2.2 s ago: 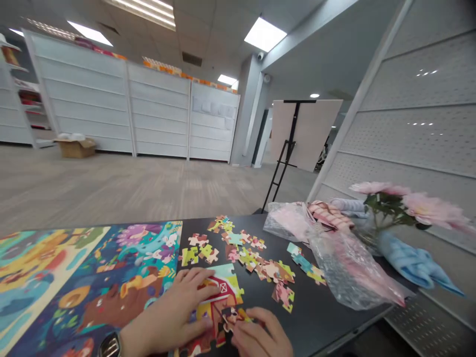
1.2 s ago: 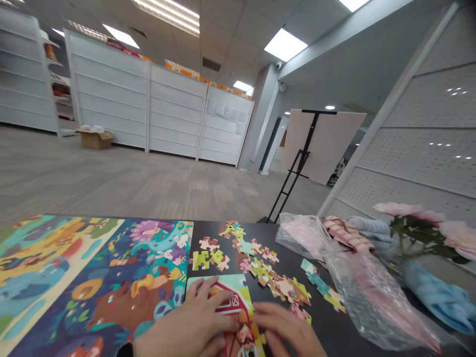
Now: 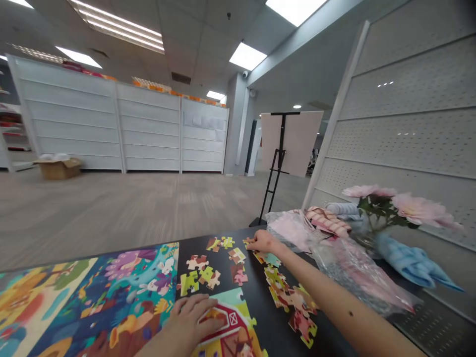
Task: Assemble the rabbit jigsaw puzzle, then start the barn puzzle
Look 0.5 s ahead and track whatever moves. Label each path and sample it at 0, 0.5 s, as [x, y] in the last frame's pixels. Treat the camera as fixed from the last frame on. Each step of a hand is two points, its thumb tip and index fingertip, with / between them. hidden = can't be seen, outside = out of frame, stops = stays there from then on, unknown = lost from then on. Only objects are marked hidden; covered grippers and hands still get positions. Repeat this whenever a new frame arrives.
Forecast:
green and blue puzzle piece: [249, 243] [253, 268]
left hand: [211, 349]/[226, 323] outside/[231, 333]
right hand: [247, 241]/[249, 236] [251, 265]/[251, 261]

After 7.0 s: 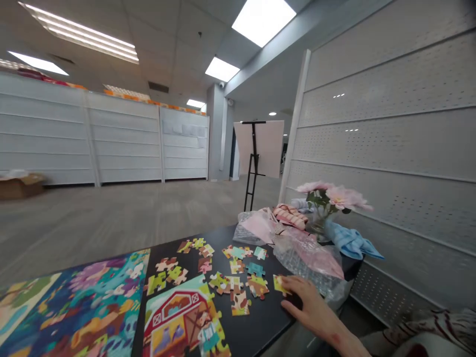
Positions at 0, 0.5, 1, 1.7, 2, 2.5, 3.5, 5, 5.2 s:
yellow-green puzzle piece with white patch: [282, 285] outside outside [164, 348] stops
pink pig puzzle piece: hidden [86, 351] [86, 351] outside outside [196, 351] outside outside outside
pink and green puzzle piece: hidden hidden hidden [239, 301] [239, 301] [239, 301] [247, 304] outside outside
right hand: [287, 300]/[282, 285] outside outside [193, 353]/[171, 352] outside/[170, 344] [207, 343]/[201, 331] [258, 311]/[251, 308] outside outside

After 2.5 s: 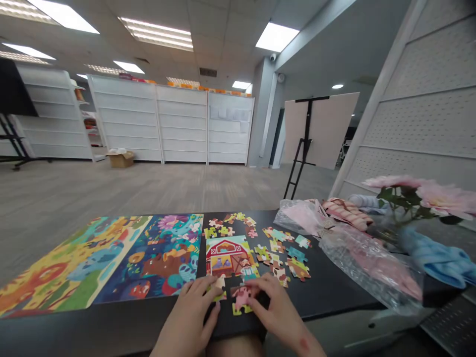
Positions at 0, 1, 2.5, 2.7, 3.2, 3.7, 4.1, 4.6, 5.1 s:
pink pig puzzle piece: [241, 298] [243, 310] [221, 321] [226, 316] [228, 308] [231, 311] [231, 309] [230, 310] [231, 313]
pink and green puzzle piece: [280, 277] [287, 282] [231, 305] [247, 309] [249, 311] [245, 308] [246, 309] [255, 311] [245, 313]
left hand: [215, 305]/[226, 297] [236, 323]/[240, 308] [214, 333]/[227, 306] [215, 329]/[224, 318] [217, 333]/[228, 312] [217, 332]/[235, 307] [215, 329]/[238, 312] [219, 337]/[239, 298] [218, 334]/[242, 306]
right hand: [250, 296]/[245, 287] [299, 292]/[290, 287] [231, 315]/[223, 305] [248, 317]/[239, 308] [264, 325]/[249, 319] [265, 324]/[245, 321] [265, 323]/[247, 322] [258, 325]/[251, 299] [261, 333]/[244, 315]

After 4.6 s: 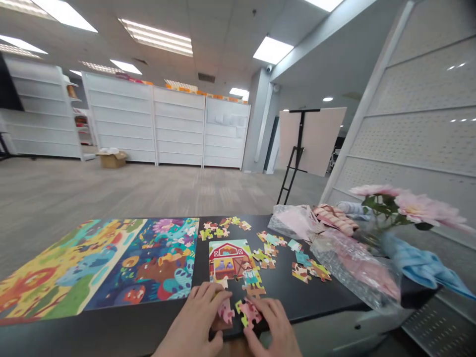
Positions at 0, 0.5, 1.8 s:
right hand: [252, 326]/[245, 300] [254, 333]/[239, 316] [249, 329]/[240, 322]

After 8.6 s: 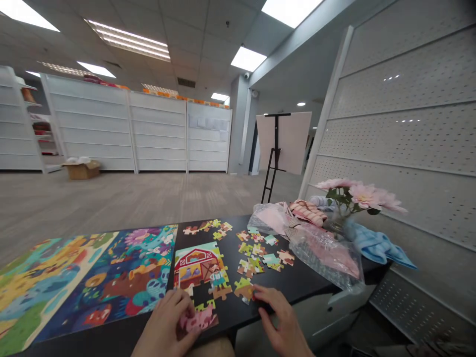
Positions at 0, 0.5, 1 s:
orange and green puzzle piece: [245, 290] [242, 296] [237, 299]
left hand: [195, 325]/[193, 324] [186, 324]/[190, 311] [180, 321]/[188, 301]
right hand: [264, 308]/[254, 298] [251, 302]/[245, 298] [240, 306]/[230, 300]

